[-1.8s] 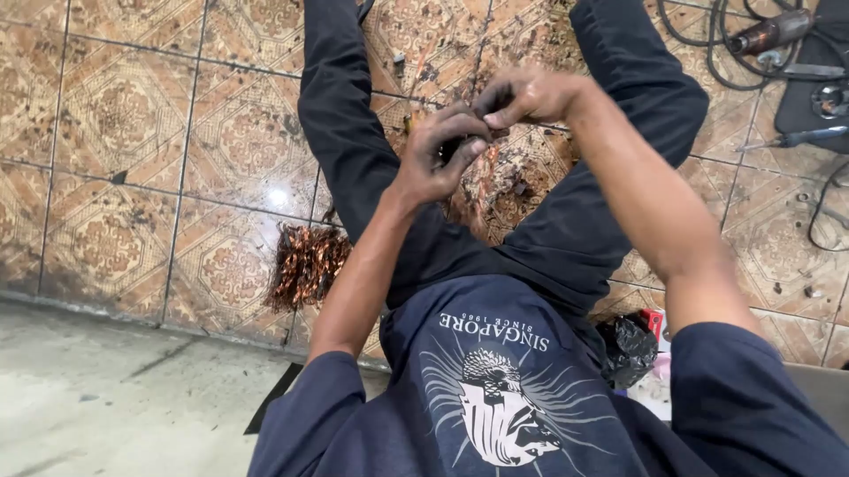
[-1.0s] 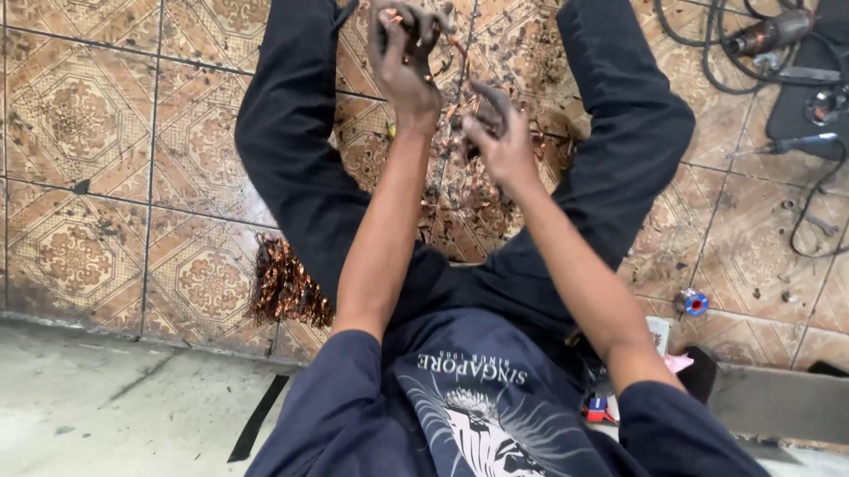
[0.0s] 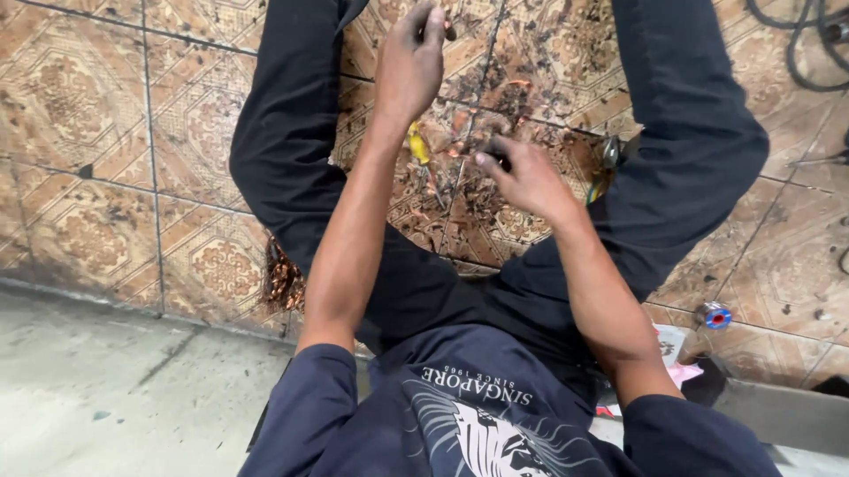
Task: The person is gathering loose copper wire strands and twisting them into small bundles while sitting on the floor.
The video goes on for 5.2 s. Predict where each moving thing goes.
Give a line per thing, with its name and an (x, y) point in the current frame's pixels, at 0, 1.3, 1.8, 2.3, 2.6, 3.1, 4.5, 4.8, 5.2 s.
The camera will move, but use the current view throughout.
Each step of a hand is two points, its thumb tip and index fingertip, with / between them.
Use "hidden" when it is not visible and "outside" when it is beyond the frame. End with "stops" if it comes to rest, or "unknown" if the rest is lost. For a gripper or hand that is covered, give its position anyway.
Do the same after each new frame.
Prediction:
copper wire bundle: (438, 27) (487, 148) (484, 164) (464, 146) (460, 122) (483, 118) (482, 147) (487, 155) (491, 179)
left hand: (438, 14)/(450, 18) (528, 168)/(511, 145) (515, 188)/(496, 185) (485, 147)/(473, 165) (453, 93)/(457, 130) (478, 74)/(490, 109) (517, 137)/(505, 162) (529, 148)/(523, 163) (533, 189)/(497, 210)
right hand: (477, 161)/(478, 164) (516, 151)/(516, 153) (510, 151)/(513, 151) (528, 135)/(522, 129) (499, 152)/(494, 130) (497, 162)/(498, 135) (518, 135)/(517, 135) (510, 140)/(514, 140) (540, 119)/(538, 118)

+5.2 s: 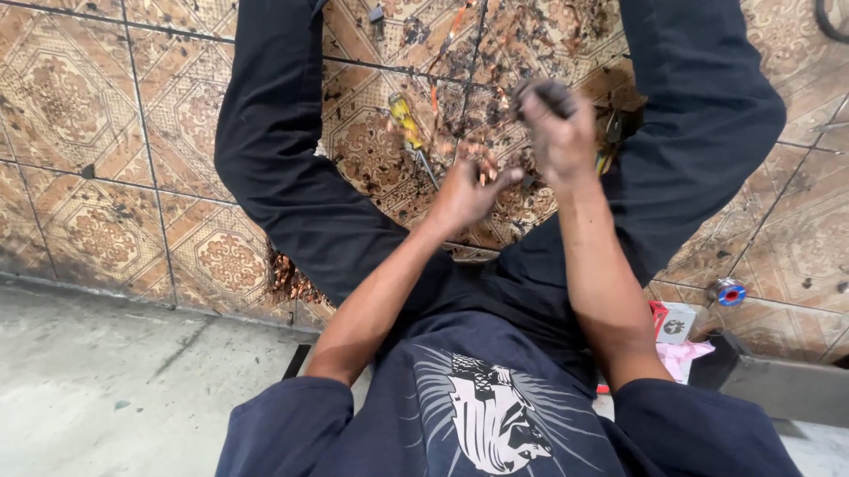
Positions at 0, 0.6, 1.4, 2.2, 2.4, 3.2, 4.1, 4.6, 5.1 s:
copper wire bundle: (478, 164) (430, 215) (448, 153) (428, 154) (420, 115) (437, 21) outside outside (353, 61)
yellow-handled screwdriver: (410, 131) (410, 131) (410, 131) (410, 131) (410, 131) (410, 131) (410, 131) (399, 141) (355, 116)
left hand: (522, 173)/(487, 196) (479, 219)/(473, 236) (462, 165)/(448, 178) (461, 164)/(443, 171) (462, 123)/(419, 136) (487, 16)/outside outside outside (270, 32)/(374, 67)
right hand: (525, 98)/(523, 98) (413, 136)/(424, 125) (538, 89)/(561, 75) (519, 15)/(532, 20) (537, 5)/(544, 15) (540, 24)/outside (474, 157)/(473, 139) (579, 65)/(566, 63) (502, 99)/(495, 44)

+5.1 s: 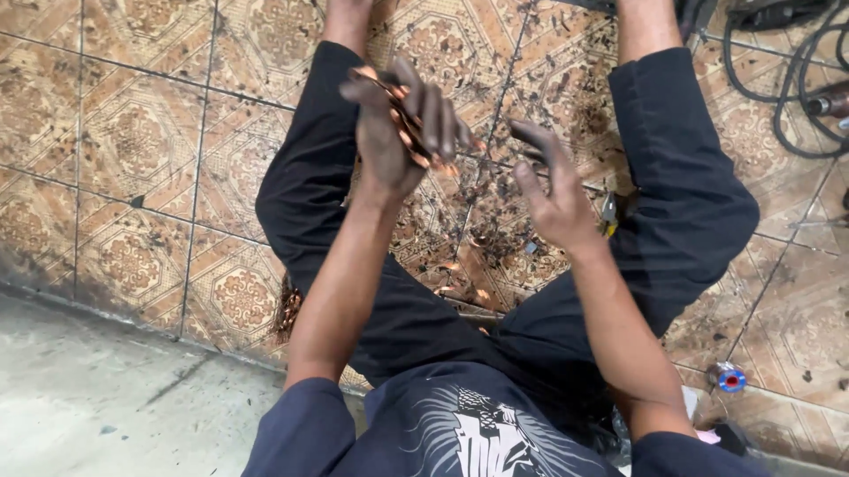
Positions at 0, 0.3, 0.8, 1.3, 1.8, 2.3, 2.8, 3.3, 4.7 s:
copper wire bundle: (409, 122) (439, 153) (459, 172) (444, 166) (445, 185) (458, 209) (455, 225) (457, 217) (428, 163)
yellow-handled screwdriver: (385, 163) (367, 151) stops
left hand: (358, 97)/(421, 129) (407, 121)/(451, 143) (421, 122)/(471, 143) (429, 111)/(444, 168) (473, 172)/(464, 206) (484, 197)/(465, 212) (468, 195)/(472, 226) (473, 215)/(445, 245) (401, 122)/(433, 149)
right hand: (514, 166)/(511, 127) (499, 176)/(496, 169) (505, 192)/(510, 187) (490, 212)/(481, 215) (486, 208)/(489, 165) (481, 211)/(470, 185) (504, 192)/(497, 177) (491, 157)/(478, 151) (485, 212)/(482, 196)

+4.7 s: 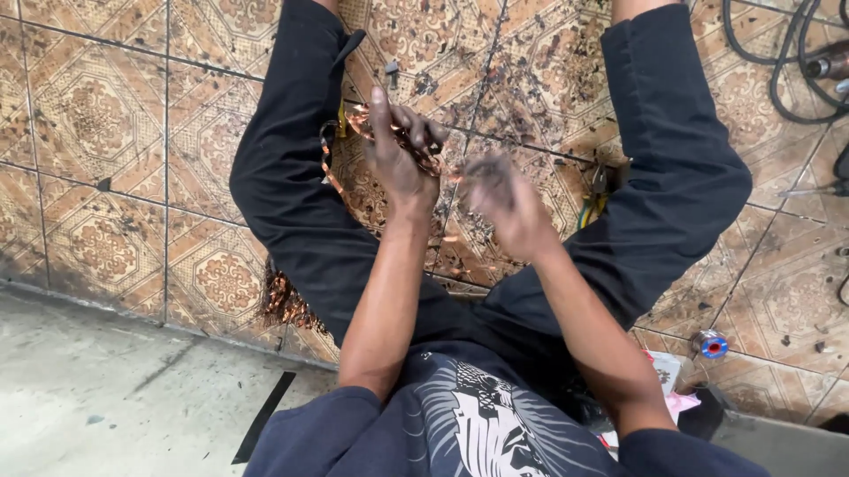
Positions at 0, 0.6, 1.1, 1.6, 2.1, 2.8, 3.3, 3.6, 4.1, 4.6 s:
copper wire bundle: (405, 140) (383, 153) (418, 166) (449, 154) (453, 164) (474, 185) (478, 180) (470, 165) stops
left hand: (372, 95)/(409, 125) (357, 107)/(387, 160) (405, 124)/(428, 164) (467, 124)/(474, 162) (479, 123)/(478, 154) (496, 187)/(488, 186) (494, 160)/(487, 169) (484, 121)/(484, 158) (468, 118)/(476, 154) (475, 114)/(481, 154)
right hand: (467, 192)/(464, 174) (470, 240)/(482, 224) (506, 165)/(522, 155) (484, 161)/(508, 134) (480, 172)/(494, 146) (473, 173)/(492, 155) (488, 177)/(477, 140) (500, 182)/(484, 195) (487, 192)/(487, 185) (485, 193)/(492, 192)

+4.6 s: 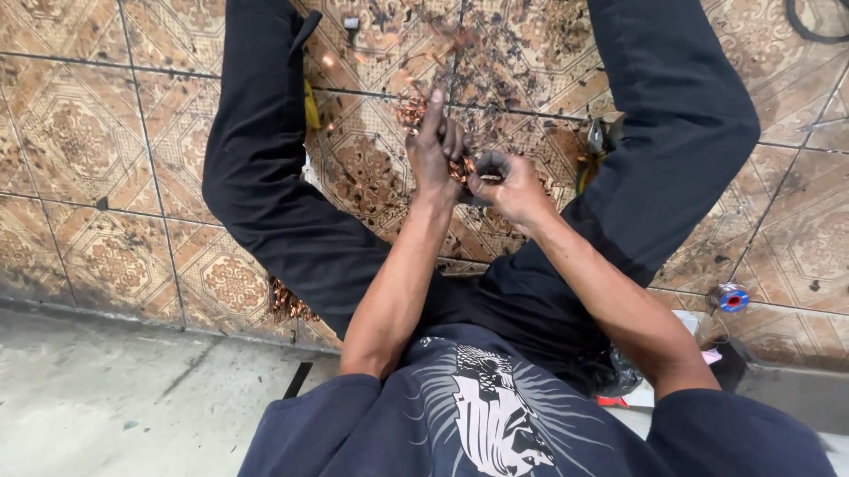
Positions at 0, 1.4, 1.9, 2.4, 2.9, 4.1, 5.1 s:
copper wire bundle: (440, 146) (471, 173) (482, 179) (460, 163) (454, 165) (427, 189) (438, 198)
left hand: (434, 92)/(447, 134) (471, 118)/(461, 144) (496, 162)/(492, 157) (470, 119)/(464, 133) (441, 128)/(444, 140) (391, 129)/(424, 147) (399, 134)/(412, 172)
right hand: (465, 171)/(473, 168) (570, 94)/(549, 91) (506, 130)/(487, 122) (575, 141)/(556, 143) (545, 145)/(535, 156) (442, 219)/(449, 187) (431, 225)/(450, 170)

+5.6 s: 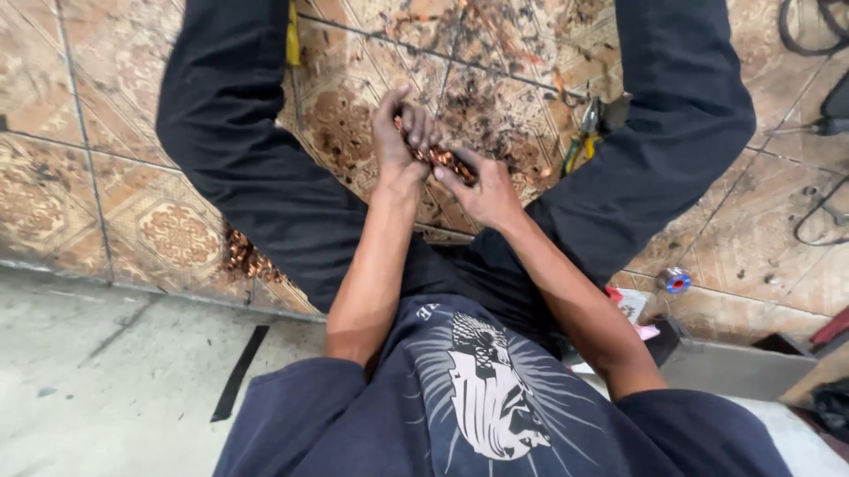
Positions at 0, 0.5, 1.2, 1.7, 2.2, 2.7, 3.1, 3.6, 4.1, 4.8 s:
copper wire bundle: (438, 156) (448, 140) (450, 126) (430, 112) (380, 107) (447, 99) (495, 97) (505, 113) (496, 80) (505, 124)
left hand: (411, 86)/(404, 127) (406, 89)/(434, 127) (427, 60)/(448, 91) (430, 76)/(433, 82) (384, 60)/(389, 95) (490, 86)/(472, 90) (515, 136)/(490, 118) (517, 145)/(491, 134) (526, 110)/(488, 116) (537, 152)/(478, 132)
right hand: (437, 171)/(447, 146) (487, 107)/(462, 151) (486, 104)/(475, 152) (463, 103)/(454, 131) (488, 139)/(477, 128) (505, 125)/(500, 126) (501, 125)/(496, 128) (522, 120)/(510, 125) (529, 163)/(563, 127) outside

